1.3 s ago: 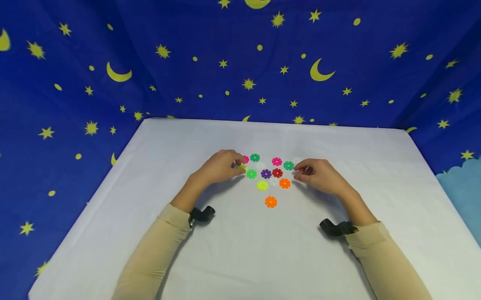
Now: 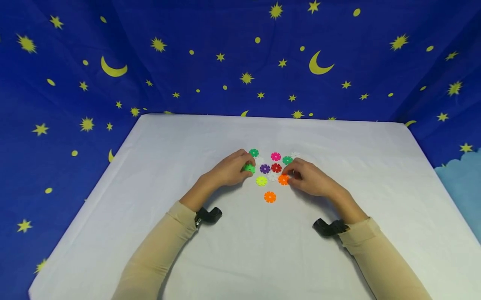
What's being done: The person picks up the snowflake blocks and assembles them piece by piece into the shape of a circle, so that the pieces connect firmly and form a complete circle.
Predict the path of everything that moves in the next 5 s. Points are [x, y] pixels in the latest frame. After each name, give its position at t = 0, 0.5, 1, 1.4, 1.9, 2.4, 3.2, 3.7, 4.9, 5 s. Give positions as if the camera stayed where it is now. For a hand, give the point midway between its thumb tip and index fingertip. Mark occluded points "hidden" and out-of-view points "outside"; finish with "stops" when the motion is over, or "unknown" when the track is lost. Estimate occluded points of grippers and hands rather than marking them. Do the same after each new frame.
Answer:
light green snowflake block: [250, 168] [252, 171] [259, 171] [263, 171] [265, 174] [264, 177] stops
orange snowflake block: [283, 179] [286, 178] [278, 174] [276, 173] [275, 174] [271, 176] [269, 177] stops
left hand: [251, 171] [252, 168] [258, 168] [262, 169] [264, 170] [263, 172] stops
right hand: [285, 179] [286, 181] [278, 176] [276, 175] [273, 176] stops

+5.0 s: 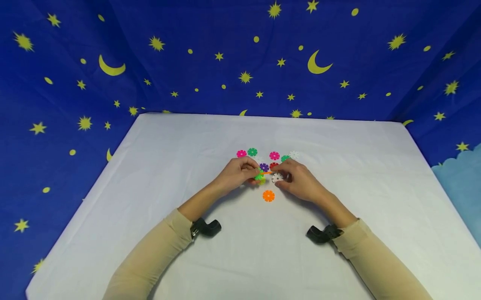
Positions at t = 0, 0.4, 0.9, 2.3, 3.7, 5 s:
light green snowflake block: [259, 177] [259, 177] [260, 176] [260, 176] [252, 184] [252, 184]
white snowflake block: [277, 178] [277, 176] [278, 172] [275, 171] [265, 171] [264, 172]
right hand: [272, 178] [275, 175] [275, 171] [276, 169] [279, 166] [275, 170]

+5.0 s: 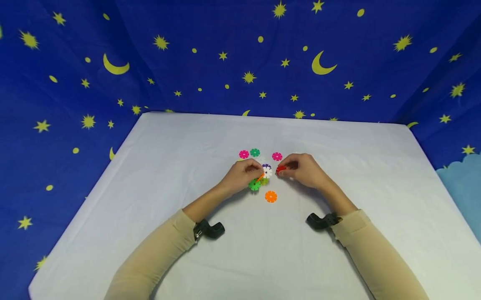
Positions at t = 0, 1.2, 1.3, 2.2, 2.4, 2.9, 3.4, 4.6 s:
red snowflake block: [281, 169] [276, 169] [276, 169] [272, 174] [271, 172] [270, 172] [267, 171] [266, 172]
right hand: [278, 171] [275, 171] [274, 172] [271, 176] [270, 175] [268, 174] [269, 171] [288, 161]

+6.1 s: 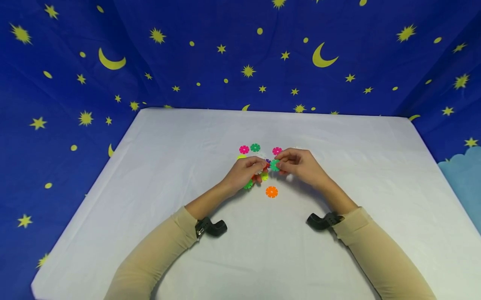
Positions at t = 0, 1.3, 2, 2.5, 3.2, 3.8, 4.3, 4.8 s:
light green snowflake block: [248, 185] hidden [246, 193] stops
red snowflake block: [266, 167] hidden hidden hidden [258, 175] [258, 175] [256, 173] hidden
teal snowflake block: [275, 166] [268, 171] [269, 172] [268, 170] [267, 170] [267, 171] [264, 169] [264, 169]
white snowflake block: [297, 150] [297, 150] [297, 150] [297, 150] [297, 150] [301, 153] [296, 155] [289, 157]
right hand: [275, 163] [270, 170] [269, 170] [284, 154] [297, 149] [297, 153] [294, 156] [289, 157]

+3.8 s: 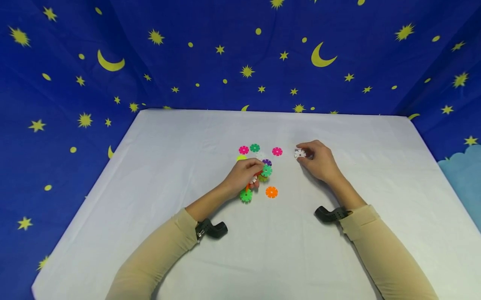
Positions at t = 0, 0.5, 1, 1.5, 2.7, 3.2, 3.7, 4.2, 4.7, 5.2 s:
light green snowflake block: [246, 196] [243, 195] [244, 194] [242, 193] [244, 195] [245, 196] [255, 200] [244, 194] [245, 189] [239, 195]
orange snowflake block: [249, 187] [247, 187] hidden hidden hidden hidden [253, 189] [243, 181] [243, 179] [239, 183]
white snowflake block: [253, 180] [252, 179] [251, 179] hidden hidden hidden [253, 177] [244, 171] [243, 168] [242, 172]
red snowflake block: [258, 175] [255, 174] hidden hidden hidden hidden [259, 171] [249, 164] [246, 160] [246, 164]
teal snowflake block: [267, 171] [264, 169] [263, 169] [260, 167] [262, 168] [264, 165] [266, 161] [258, 154] [254, 151] [252, 155]
white snowflake block: [300, 153] [295, 155] [289, 157] [285, 161] [273, 168] [272, 166] [275, 159] [268, 153] [262, 147] [259, 151]
left hand: [263, 167] [261, 167] [261, 167] [257, 165] [256, 167] [259, 163] [262, 160] [254, 152] [250, 146] [249, 147]
right hand: [297, 153] [293, 156] [289, 157] [285, 162] [271, 172] [271, 170] [274, 163] [271, 165] [268, 190] [269, 193]

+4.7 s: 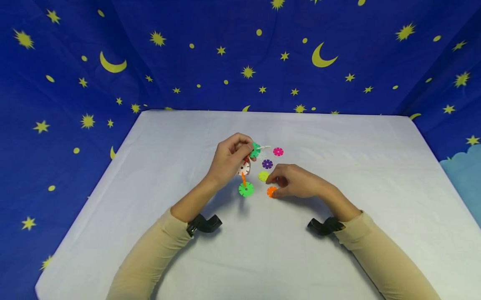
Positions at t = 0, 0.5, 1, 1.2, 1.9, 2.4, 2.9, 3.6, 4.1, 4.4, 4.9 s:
light green snowflake block: [247, 189] [240, 195] [240, 195] [241, 196] [241, 197] [242, 198] [242, 198] [247, 201] [245, 201] [245, 199] [246, 197]
orange snowflake block: [244, 179] [240, 183] [239, 184] [240, 185] [240, 186] [241, 187] [241, 189] [246, 195] [245, 195] [244, 193] [245, 191]
white snowflake block: [244, 168] [244, 173] [243, 173] [244, 174] [245, 176] [245, 177] [245, 179] hidden hidden hidden hidden
teal snowflake block: [255, 151] [253, 155] [251, 157] [253, 158] [254, 160] [256, 161] [256, 162] [261, 168] [255, 164] [251, 161] [249, 158]
white snowflake block: [263, 148] [259, 151] [260, 152] [262, 154] [263, 156] [264, 157] [264, 159] [267, 165] [265, 159] [264, 158] [261, 154]
orange snowflake block: [272, 193] [273, 191] [272, 171] [274, 162] [276, 159] [276, 159] [275, 162] [277, 166] [274, 162] [273, 159] [270, 155]
left hand: [251, 146] [250, 148] [254, 149] [255, 151] [257, 153] [259, 154] [258, 155] [261, 160] [267, 163] [264, 160] [263, 154]
right hand: [269, 190] [270, 193] [271, 168] [274, 160] [276, 155] [276, 155] [276, 159] [275, 162] [273, 158] [274, 154] [266, 174]

